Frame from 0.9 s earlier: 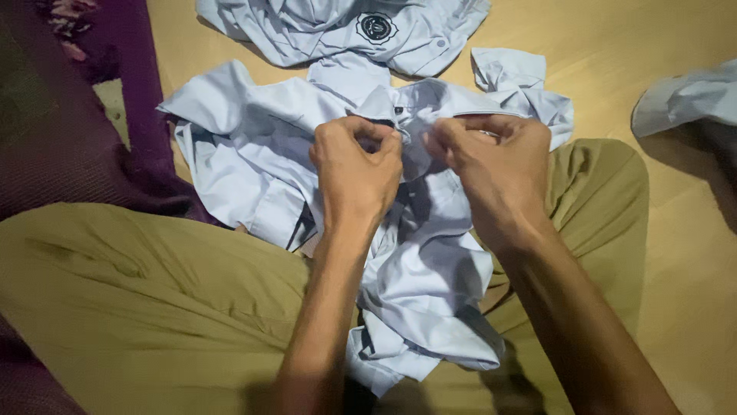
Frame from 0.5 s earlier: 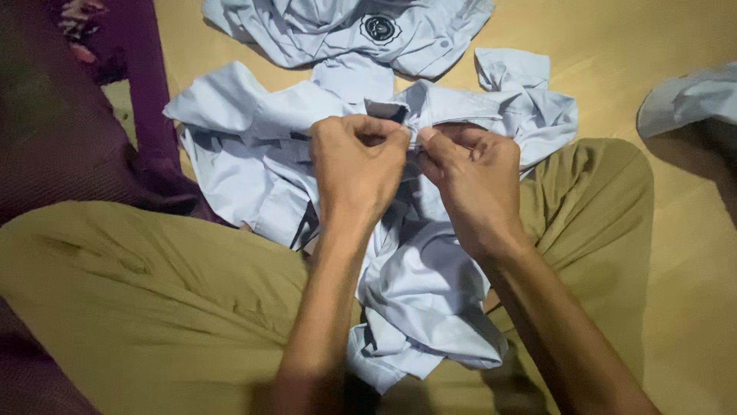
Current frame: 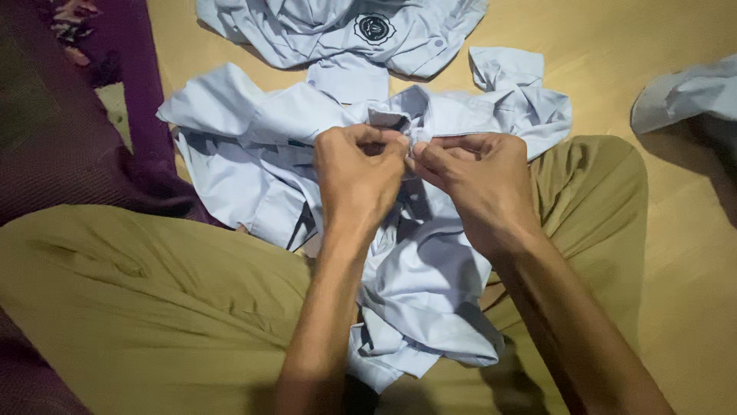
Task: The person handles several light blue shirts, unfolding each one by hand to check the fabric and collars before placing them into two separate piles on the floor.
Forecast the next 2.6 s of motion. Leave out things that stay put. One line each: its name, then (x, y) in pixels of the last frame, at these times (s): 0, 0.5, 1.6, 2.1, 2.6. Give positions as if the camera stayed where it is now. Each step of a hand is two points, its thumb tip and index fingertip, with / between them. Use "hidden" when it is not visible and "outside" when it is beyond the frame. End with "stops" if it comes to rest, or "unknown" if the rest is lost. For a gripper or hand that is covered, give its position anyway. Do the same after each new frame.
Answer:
left hand: (399, 142)/(400, 140) (401, 147)/(403, 148) (416, 158)/(398, 156) (401, 161)/(394, 159) (392, 140)/(389, 134)
right hand: (411, 143)/(419, 143) (420, 149)/(417, 150) (407, 160)/(408, 153) (407, 167)/(404, 151) (399, 146)/(408, 137)

